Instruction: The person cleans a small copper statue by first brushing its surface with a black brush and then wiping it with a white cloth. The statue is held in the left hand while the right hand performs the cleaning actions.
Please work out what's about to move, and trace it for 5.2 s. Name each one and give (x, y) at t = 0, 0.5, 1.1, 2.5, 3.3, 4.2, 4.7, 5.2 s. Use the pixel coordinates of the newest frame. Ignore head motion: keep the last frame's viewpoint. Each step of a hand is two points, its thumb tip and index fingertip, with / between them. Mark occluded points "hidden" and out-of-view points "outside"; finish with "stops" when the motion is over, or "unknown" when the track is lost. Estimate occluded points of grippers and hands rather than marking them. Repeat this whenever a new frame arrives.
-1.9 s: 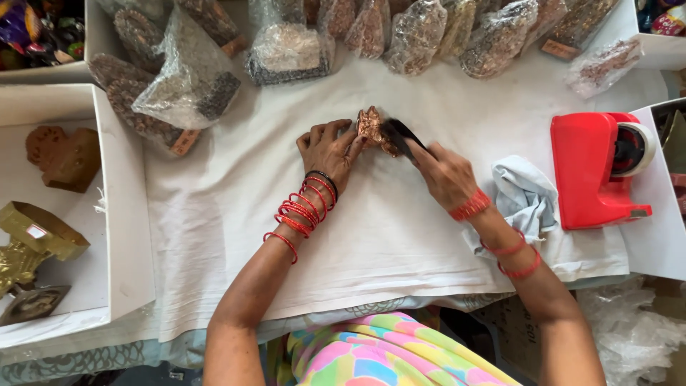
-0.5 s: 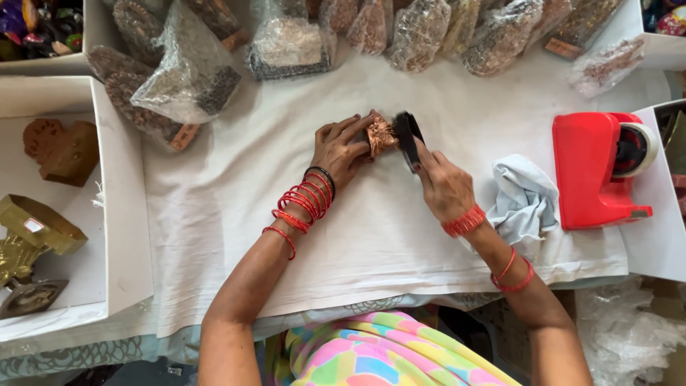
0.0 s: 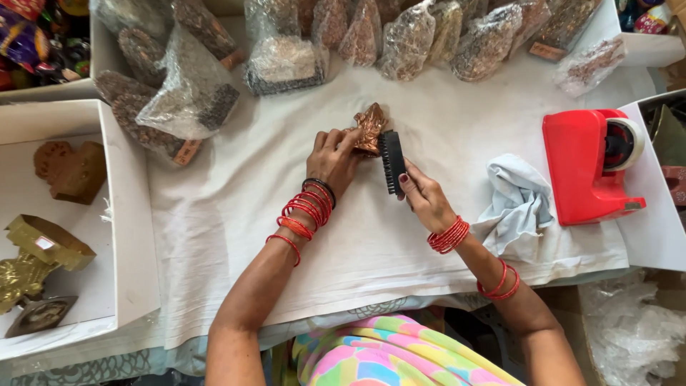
small copper statue: (370, 129) (364, 129) (362, 128) (367, 132) (365, 130) (364, 143) (361, 145) (358, 166)
black brush: (393, 163) (386, 137) (382, 139) (386, 146) (382, 101) (392, 120) (421, 150) (402, 187)
left hand: (355, 159)/(356, 134) (343, 155)/(363, 137) (342, 156)/(361, 137) (343, 155)/(360, 138) (339, 158)/(360, 140) (334, 147)/(351, 139) (364, 170)/(334, 154) (342, 147)/(338, 149)
right hand: (402, 177)/(397, 155) (392, 145)/(384, 141) (387, 150)/(387, 130) (388, 168)/(393, 139) (389, 113)/(388, 98) (402, 137)/(400, 117) (426, 171)/(447, 136) (411, 209)/(415, 181)

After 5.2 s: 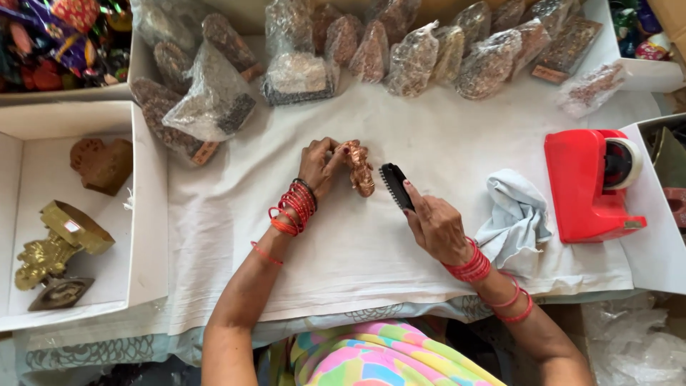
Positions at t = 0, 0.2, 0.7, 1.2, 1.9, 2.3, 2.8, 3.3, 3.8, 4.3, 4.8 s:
small copper statue: (359, 168) (363, 160) (360, 157) (362, 159) (361, 154) (364, 155) (366, 151) (369, 155) (371, 152) (368, 148) (368, 146)
black brush: (398, 188) (391, 190) (378, 168) (360, 132) (365, 136) (374, 152) (387, 180) (400, 186) (397, 182) (366, 167) (372, 164)
right hand: (407, 210)/(410, 181) (401, 212)/(399, 184) (383, 195)/(381, 168) (369, 157)/(365, 130) (374, 166)/(370, 137) (384, 178)/(379, 150) (395, 199)/(389, 180) (416, 202)/(401, 185) (416, 198)/(398, 181) (393, 180)/(369, 168) (397, 177)/(374, 166)

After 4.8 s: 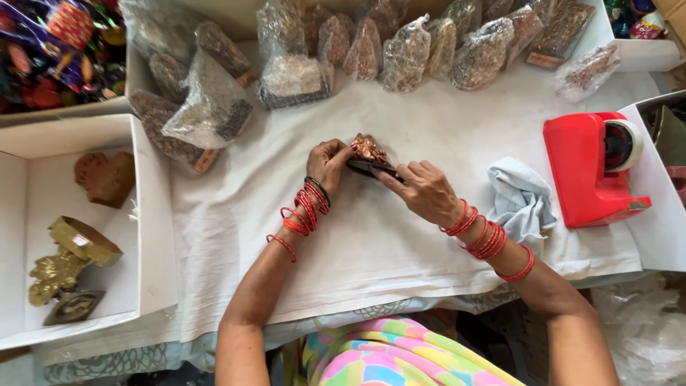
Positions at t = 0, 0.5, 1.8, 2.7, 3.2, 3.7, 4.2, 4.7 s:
small copper statue: (370, 152) (371, 158) (389, 161) (389, 159) (388, 157) (388, 151) (380, 151) (378, 152)
black brush: (374, 169) (397, 181) (431, 180) (427, 177) (421, 174) (402, 160) (387, 122) (384, 129)
left hand: (351, 149)/(348, 157) (351, 152)/(351, 160) (387, 157)/(375, 154) (376, 151)/(372, 141) (372, 143)/(371, 142) stops
right hand: (400, 182)/(376, 171) (415, 195)/(395, 180) (446, 199)/(441, 176) (445, 194)/(430, 171) (432, 198)/(425, 171) (403, 186)/(402, 159) (395, 138)/(392, 121) (387, 147)/(387, 131)

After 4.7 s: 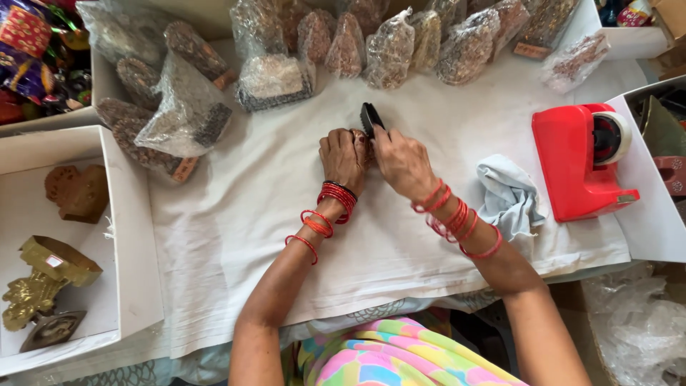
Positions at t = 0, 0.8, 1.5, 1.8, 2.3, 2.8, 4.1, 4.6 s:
black brush: (373, 124) (372, 130) (376, 149) (373, 137) (370, 156) (386, 174) (394, 176) (385, 144)
right hand: (376, 143)/(376, 127) (377, 153)/(377, 132) (378, 178)/(381, 147) (373, 166)/(376, 137) (371, 188)/(374, 155) (388, 204)/(390, 174) (395, 200)/(395, 170) (389, 170)/(389, 144)

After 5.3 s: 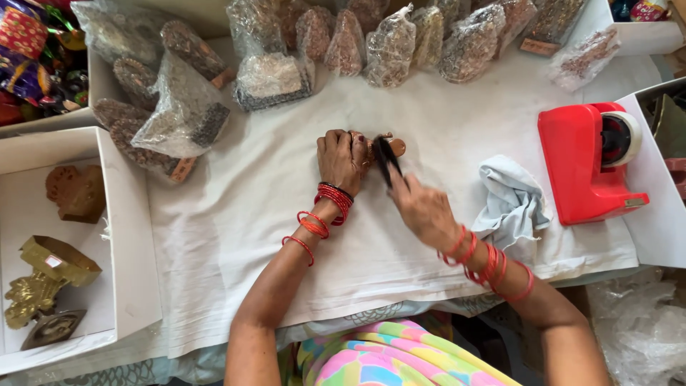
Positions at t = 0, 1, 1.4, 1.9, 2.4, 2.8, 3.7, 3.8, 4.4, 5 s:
black brush: (387, 162) (371, 128) (379, 173) (375, 137) (378, 120) (391, 173) (405, 122) (399, 129) (377, 134) (385, 129)
left hand: (359, 138)/(356, 138) (359, 139)/(357, 137) (362, 139)/(357, 137) (358, 137)/(356, 135) (359, 137)/(357, 136) (361, 138)/(357, 138) (363, 184)/(359, 155) (366, 180)/(359, 153) (362, 154)/(360, 140) (350, 150)/(356, 136)
right hand: (392, 191)/(391, 160) (373, 155)/(375, 128) (379, 207)/(381, 173) (378, 166)/(380, 134) (382, 144)/(381, 120) (395, 196)/(393, 168) (416, 135)/(411, 119) (414, 143)/(413, 122) (396, 148)/(391, 130) (405, 154)/(395, 131)

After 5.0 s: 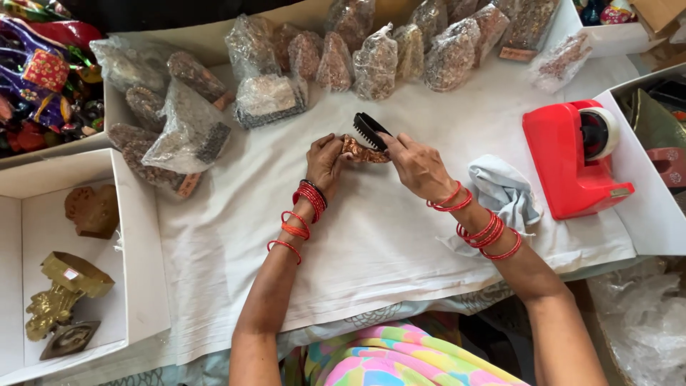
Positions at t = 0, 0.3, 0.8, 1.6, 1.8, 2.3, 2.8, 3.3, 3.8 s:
small copper statue: (363, 151) (366, 162) (366, 166) (366, 162) (364, 160) (368, 157) stops
black brush: (373, 132) (393, 171) (388, 168) (399, 178) (374, 158) (396, 175) (408, 174) (405, 172) (381, 169)
left hand: (343, 156)/(348, 143) (349, 155)/(351, 143) (350, 154)/(352, 146) (356, 152)/(352, 154) (355, 150)/(352, 151) (350, 148)/(353, 145) (352, 146)/(351, 151) stops
right hand: (394, 155)/(382, 133) (409, 193)/(398, 167) (405, 181)/(395, 167) (406, 205)/(403, 180) (385, 184)/(383, 160) (412, 191)/(400, 174) (429, 187)/(411, 173) (432, 180)/(412, 173) (414, 171)/(387, 168)

